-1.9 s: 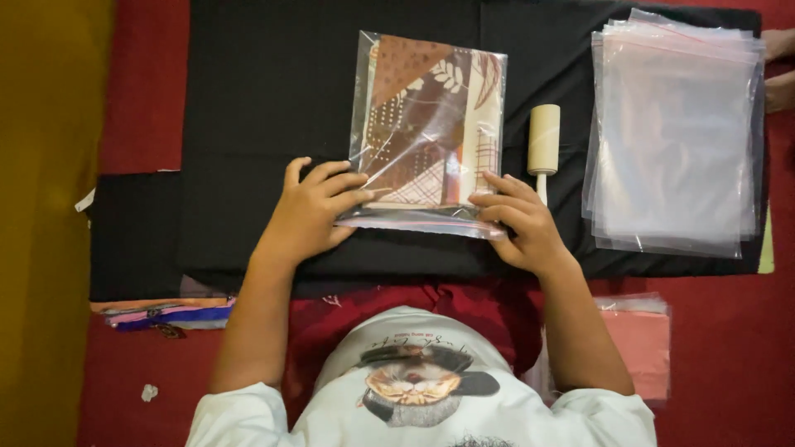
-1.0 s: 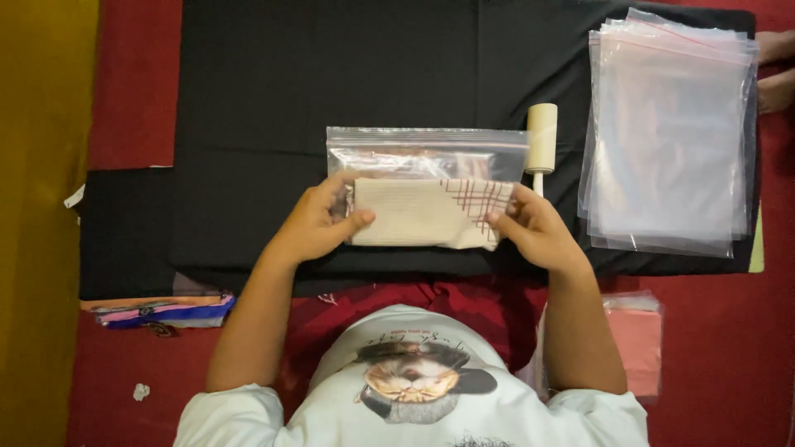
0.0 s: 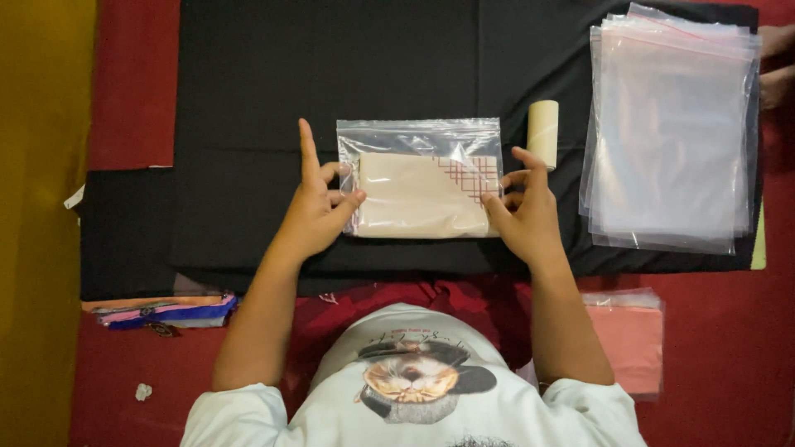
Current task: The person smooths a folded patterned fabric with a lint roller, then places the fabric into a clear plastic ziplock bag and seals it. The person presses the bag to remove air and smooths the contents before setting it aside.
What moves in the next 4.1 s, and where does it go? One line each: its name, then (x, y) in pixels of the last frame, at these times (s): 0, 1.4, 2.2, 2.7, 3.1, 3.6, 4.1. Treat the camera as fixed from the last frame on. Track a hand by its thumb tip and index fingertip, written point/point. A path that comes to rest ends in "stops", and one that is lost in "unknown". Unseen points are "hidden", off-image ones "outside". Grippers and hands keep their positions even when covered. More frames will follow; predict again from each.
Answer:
clear ziplock bag with folded patterned fabric: (421, 181) (407, 180) (406, 180) (407, 181) (410, 175) (429, 149) (418, 163)
left hand: (356, 197)/(297, 131) (412, 203)/(402, 155) (410, 203)/(399, 155) (409, 203)/(399, 154) (409, 203)/(391, 183) (363, 135)/(340, 107) (391, 143)/(401, 117)
right hand: (492, 200)/(519, 151) (410, 213)/(408, 172) (411, 212)/(407, 171) (476, 180)/(497, 142) (474, 170)/(509, 127) (422, 212)/(404, 207) (404, 212)/(402, 189)

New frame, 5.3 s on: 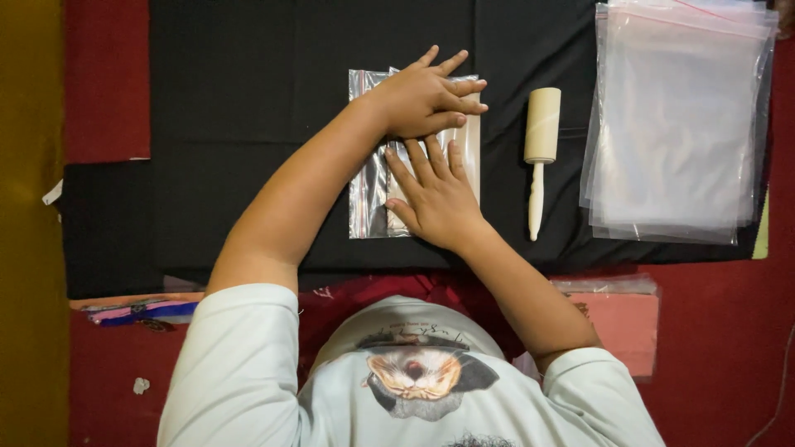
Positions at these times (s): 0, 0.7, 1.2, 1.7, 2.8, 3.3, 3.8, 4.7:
left hand: (465, 119)/(486, 111) (462, 135)/(484, 111) (464, 123)/(484, 110) (466, 102)/(493, 75) (359, 105)/(339, 54) (350, 119)/(342, 70) (360, 132)/(347, 80) (361, 85)/(333, 31)
right hand: (386, 200)/(388, 153) (416, 194)/(426, 182) (407, 226)/(389, 191) (434, 205)/(427, 196) (382, 140)/(385, 92) stops

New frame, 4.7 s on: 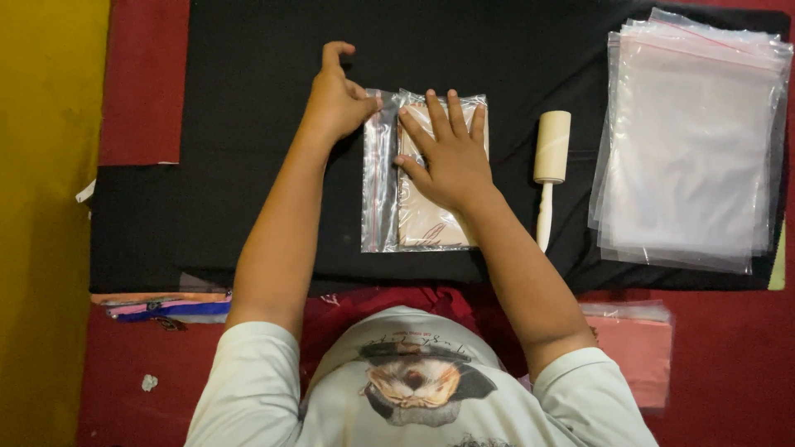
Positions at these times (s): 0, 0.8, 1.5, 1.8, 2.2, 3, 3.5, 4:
clear ziplock bag with folded patterned fabric: (425, 170) (427, 172) (428, 174) (410, 172) (404, 174) (403, 175) (402, 179) (402, 184)
left hand: (379, 104)/(355, 53) (375, 109)/(356, 52) (367, 168)/(354, 121) (302, 164)/(289, 124) (401, 172)/(389, 123) (309, 176)/(283, 153) (310, 201)/(280, 155) (302, 171)/(275, 136)
right hand: (397, 156)/(401, 109) (397, 157)/(401, 110) (393, 184)/(407, 173) (505, 179)/(523, 139) (400, 181)/(416, 135) (479, 190)/(498, 154) (494, 187)/(516, 143) (505, 191)/(531, 146)

